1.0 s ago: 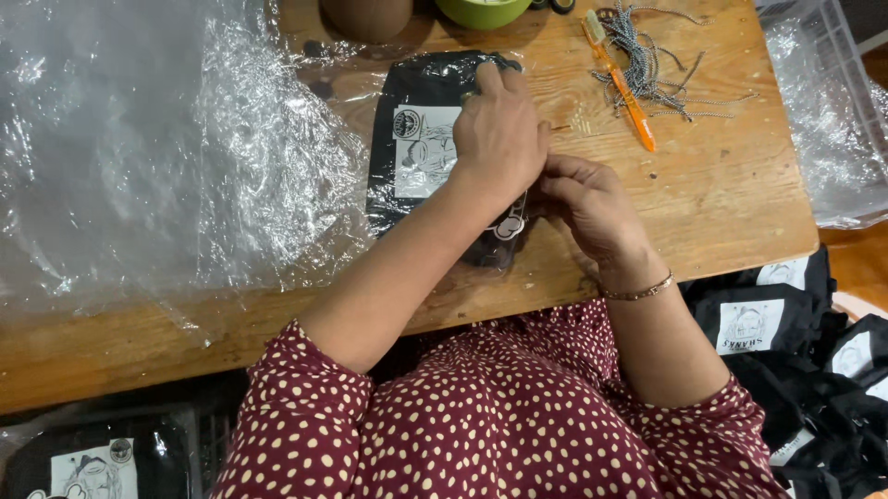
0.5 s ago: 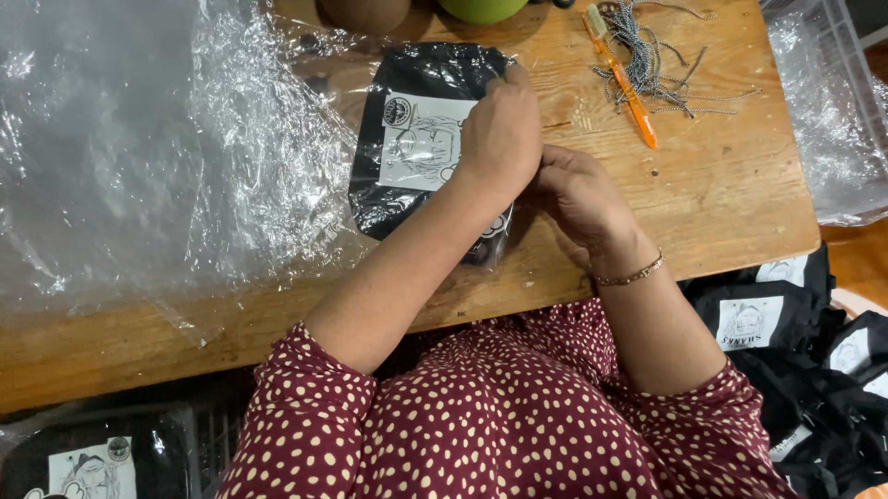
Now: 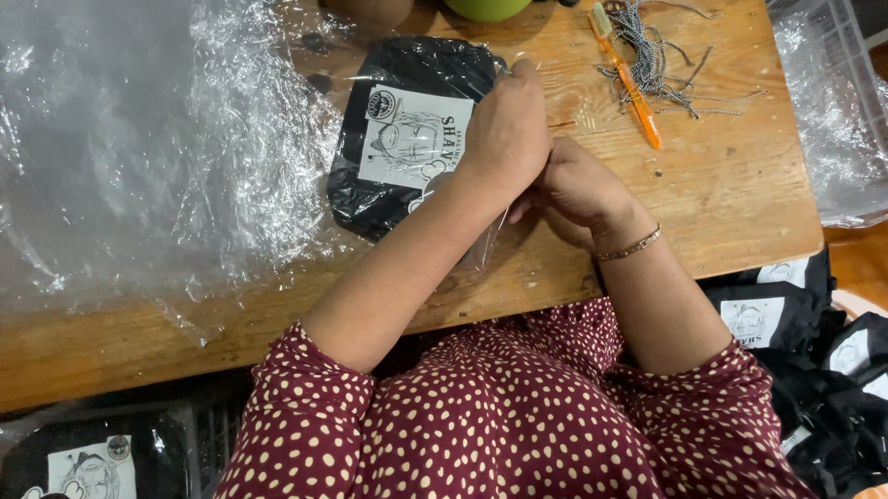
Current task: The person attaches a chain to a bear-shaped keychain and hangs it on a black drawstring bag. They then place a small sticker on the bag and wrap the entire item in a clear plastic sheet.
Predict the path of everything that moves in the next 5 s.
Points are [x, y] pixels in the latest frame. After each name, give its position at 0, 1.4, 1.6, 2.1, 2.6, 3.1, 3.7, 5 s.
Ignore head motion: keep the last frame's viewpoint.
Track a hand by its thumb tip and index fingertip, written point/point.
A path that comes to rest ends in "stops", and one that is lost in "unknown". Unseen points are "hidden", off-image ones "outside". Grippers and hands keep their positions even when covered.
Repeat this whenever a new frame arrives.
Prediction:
black fabric bag with white label and bear tag: [416, 141] [400, 140] [398, 140] [395, 144] [363, 145] [362, 145] [352, 143] [325, 136]
clear plastic wrapping bag: [402, 141] [418, 144] [416, 146] [410, 147] [399, 148] [397, 149] [393, 147] [372, 141]
left hand: [514, 118]/[527, 93] [557, 61]/[550, 73] [528, 66]/[525, 28] [510, 151]/[480, 94] [519, 150]/[487, 94] [519, 152]/[485, 96] [527, 154]/[490, 90] [449, 108]/[427, 79]
right hand: [528, 190]/[506, 188] [493, 183]/[486, 182] [497, 170]/[499, 149] [490, 180]/[465, 155] [471, 194]/[464, 137] [470, 207]/[460, 148] [469, 214]/[461, 176] [459, 219]/[454, 214]

